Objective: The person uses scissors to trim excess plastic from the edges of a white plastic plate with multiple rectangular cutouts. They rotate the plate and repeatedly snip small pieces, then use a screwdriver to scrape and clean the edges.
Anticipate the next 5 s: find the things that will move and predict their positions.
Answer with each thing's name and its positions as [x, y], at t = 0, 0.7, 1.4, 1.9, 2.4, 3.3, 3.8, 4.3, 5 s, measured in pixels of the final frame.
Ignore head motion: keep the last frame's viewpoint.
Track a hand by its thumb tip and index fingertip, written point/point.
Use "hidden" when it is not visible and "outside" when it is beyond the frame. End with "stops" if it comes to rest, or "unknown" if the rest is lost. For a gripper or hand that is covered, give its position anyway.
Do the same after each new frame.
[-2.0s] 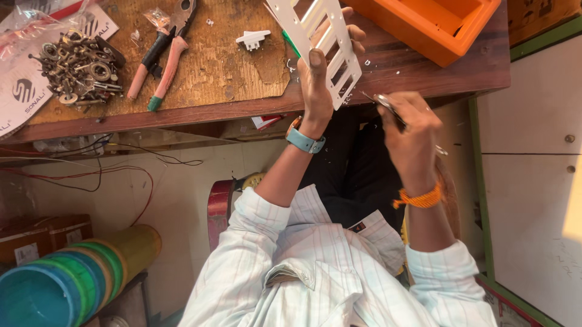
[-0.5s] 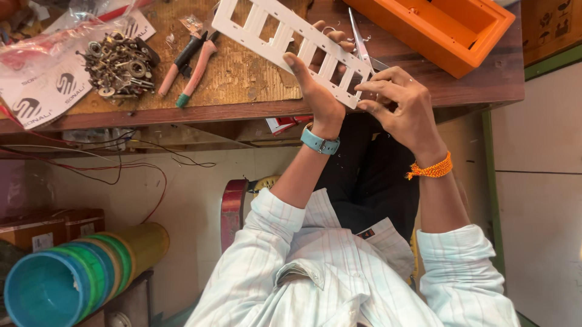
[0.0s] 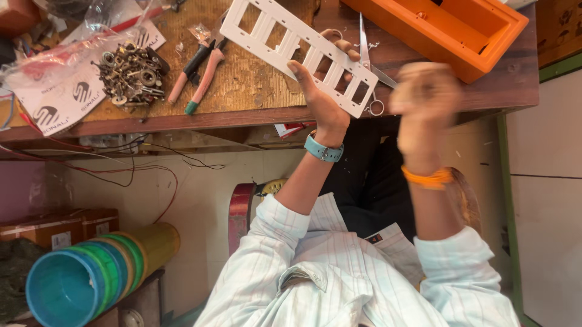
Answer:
white plastic plate with rectangular cutouts: [298, 47] [435, 142] [163, 62] [91, 41] [223, 42] [216, 55] [236, 59] [232, 67] [237, 76]
small white switch: [277, 46] [277, 46] [277, 46] [277, 46] [266, 50] [299, 43] [301, 54] [298, 60] [305, 58]
left hand: [287, 66]/[330, 35] [416, 156]/[425, 91] [136, 123]/[148, 108] [101, 106]/[112, 97] [167, 81]/[181, 83] [265, 68]/[259, 58] [283, 76]/[289, 69] [282, 79]/[286, 71] [290, 82]/[285, 66]
right hand: [407, 81]/[408, 81] [460, 177]/[486, 114] [318, 77]/[319, 61] [418, 56]/[423, 62] [263, 50]/[258, 38] [298, 37]/[291, 20] [291, 68]/[290, 58] [305, 48]/[306, 35] [283, 51]/[294, 10]

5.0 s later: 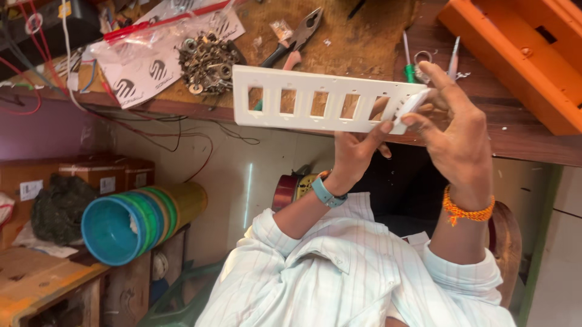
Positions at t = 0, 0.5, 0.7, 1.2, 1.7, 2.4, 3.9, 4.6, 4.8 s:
white plastic plate with rectangular cutouts: [329, 104] [323, 99] [320, 94] [325, 102] [351, 96] [361, 152] [251, 96] [349, 22] [339, 106]
green-handled screwdriver: [408, 66] [408, 66] [408, 66] [408, 66] [408, 66] [408, 66] [408, 66] [468, 53] [503, 118]
small white switch: [410, 107] [408, 105] [399, 118] [406, 111] [429, 93] [383, 109] [366, 20] [377, 80] [377, 80]
left hand: [385, 126]/[381, 104] [385, 125]/[381, 110] [390, 124]/[379, 86] [396, 131]/[363, 68] [394, 121]/[367, 88] [372, 118]/[373, 90] [346, 26]/[358, 7] [339, 48]/outside [330, 71]/[342, 21]
right hand: [401, 114]/[422, 66] [414, 102]/[421, 83] [412, 103]/[409, 96] [417, 95]/[431, 84] [425, 106]/[430, 83] [393, 127]/[412, 89] [454, 103]/[458, 96] [467, 78]/[465, 39] [513, 130]/[479, 110]

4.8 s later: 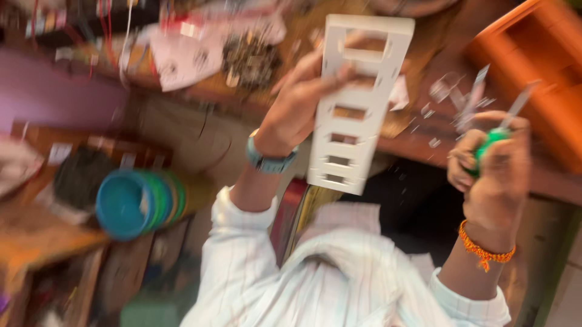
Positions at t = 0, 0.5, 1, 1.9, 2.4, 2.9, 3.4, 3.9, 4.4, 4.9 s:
white plastic plate with rectangular cutouts: [355, 104] [320, 156] [326, 190] [334, 197] [333, 205] [334, 208] [327, 205] [328, 203] [359, 170] [357, 176]
green-handled screwdriver: [500, 132] [419, 210] [368, 193] [363, 196] [367, 210] [387, 216] [386, 220] [377, 221] [437, 196] [411, 194]
left hand: [351, 71]/[366, 35] [281, 102]/[296, 66] [306, 124]/[325, 98] [312, 130]/[330, 107] [311, 138]/[323, 118] [312, 142]/[324, 120] [301, 139]/[310, 110] [303, 138]/[311, 115] [338, 126]/[357, 96] [369, 160]/[376, 138]
right hand: [507, 141]/[481, 126] [429, 212]/[407, 195] [364, 195]/[363, 181] [376, 207]/[364, 189] [377, 222]/[359, 197] [382, 220]/[362, 201] [366, 218]/[366, 201] [363, 218]/[360, 205] [432, 201]/[423, 176] [393, 186]/[406, 170]

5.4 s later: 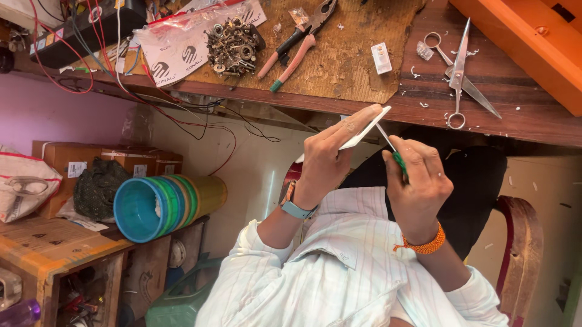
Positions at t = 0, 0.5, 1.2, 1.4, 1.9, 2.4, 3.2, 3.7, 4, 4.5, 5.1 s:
white plastic plate with rectangular cutouts: [359, 134] [365, 134] [345, 136] [354, 157] [353, 151] [359, 125] [335, 159] [354, 160] [348, 155] [353, 164] [368, 167]
green-handled screwdriver: [396, 154] [395, 157] [404, 162] [389, 162] [368, 146] [371, 162] [385, 126] [395, 103] [392, 106] [343, 116] [418, 114]
small white switch: [381, 58] [381, 58] [381, 58] [381, 58] [381, 58] [381, 58] [370, 44] [353, 111] [343, 117] [355, 118] [366, 119]
left hand: [346, 139]/[374, 106] [355, 142]/[377, 114] [345, 113]/[334, 76] [360, 128]/[348, 84] [363, 135]/[357, 93] [362, 129]/[351, 94] [323, 117]/[310, 90] [336, 113]/[349, 100] [336, 110]/[351, 94] [359, 133]/[368, 109] [364, 126]/[365, 106]
right hand: [385, 150]/[393, 137] [386, 154]/[393, 141] [400, 169]/[399, 151] [380, 162]/[382, 135] [368, 152]/[365, 133] [366, 157]/[362, 154] [377, 52]/[380, 34] [376, 101]/[372, 102] [369, 108]/[368, 97] [362, 112]/[350, 109] [383, 118]/[399, 91]

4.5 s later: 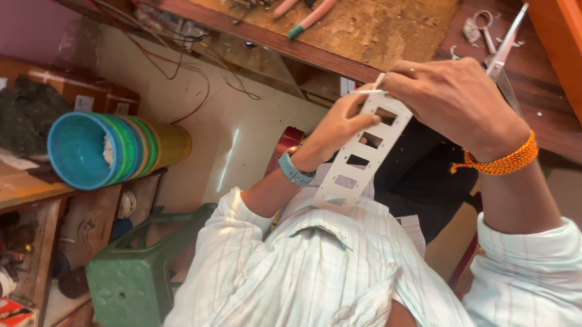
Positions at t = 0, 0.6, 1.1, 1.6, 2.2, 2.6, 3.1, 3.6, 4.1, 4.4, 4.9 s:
white plastic plate with rectangular cutouts: [366, 147] [379, 152] [411, 183] [436, 217] [433, 200] [443, 208] [403, 139] [391, 106] [392, 3] [403, 27] [388, 11]
green-handled screwdriver: [377, 92] [463, 109] [478, 160] [483, 227] [478, 209] [495, 223] [477, 129] [493, 123] [516, 26] outside outside
small white switch: [401, 98] [405, 99] [447, 145] [478, 205] [470, 185] [496, 200] [451, 106] [442, 80] [463, 0] [472, 7] outside
small clear packet of screws: [471, 30] [471, 30] [471, 30] [471, 30] [471, 30] [471, 30] [471, 30] [471, 30] [521, 41] [555, 48] [531, 51]
left hand: [384, 115]/[396, 89] [391, 107]/[394, 84] [287, 109]/[289, 113] [274, 38]/[231, 16] [280, 35]/[256, 15] [271, 53]/[251, 29] [414, 117]/[425, 88] [438, 76]/[443, 36] [467, 2]/outside outside [509, 62]/[514, 55]
right hand: [403, 92]/[389, 85] [428, 106]/[443, 76] [457, 162]/[459, 141] [481, 215]/[480, 209] [477, 194]/[476, 188] [501, 211]/[500, 206] [460, 117]/[461, 105] [486, 112]/[470, 96] [506, 31]/[521, 27] [564, 41]/[566, 33] [559, 46]/outside

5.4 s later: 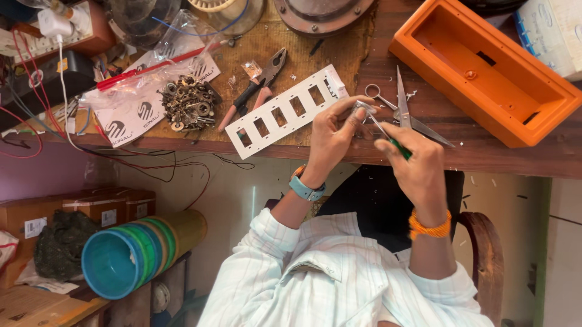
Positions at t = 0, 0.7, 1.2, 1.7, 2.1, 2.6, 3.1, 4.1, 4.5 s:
green-handled screwdriver: [393, 141] [397, 148] [521, 193] hidden hidden hidden hidden [389, 136] [386, 117]
small clear packet of screws: [362, 109] [398, 122] [362, 116] [328, 128] [330, 126] [332, 125] [341, 105] [355, 113] [368, 106]
left hand: [362, 110]/[369, 102] [383, 139]/[400, 126] [362, 123]/[368, 106] [328, 124]/[340, 117] [351, 119]/[359, 106] [331, 123]/[337, 119] [342, 112]/[346, 102] [354, 112]/[356, 99] [360, 114]/[369, 91]
right hand: [376, 141]/[383, 121] [403, 152]/[382, 160] [501, 199]/[491, 193] outside [534, 319]/[526, 315] [559, 278]/[546, 273] outside/[576, 242] [378, 140]/[382, 122] [388, 126]/[384, 106]

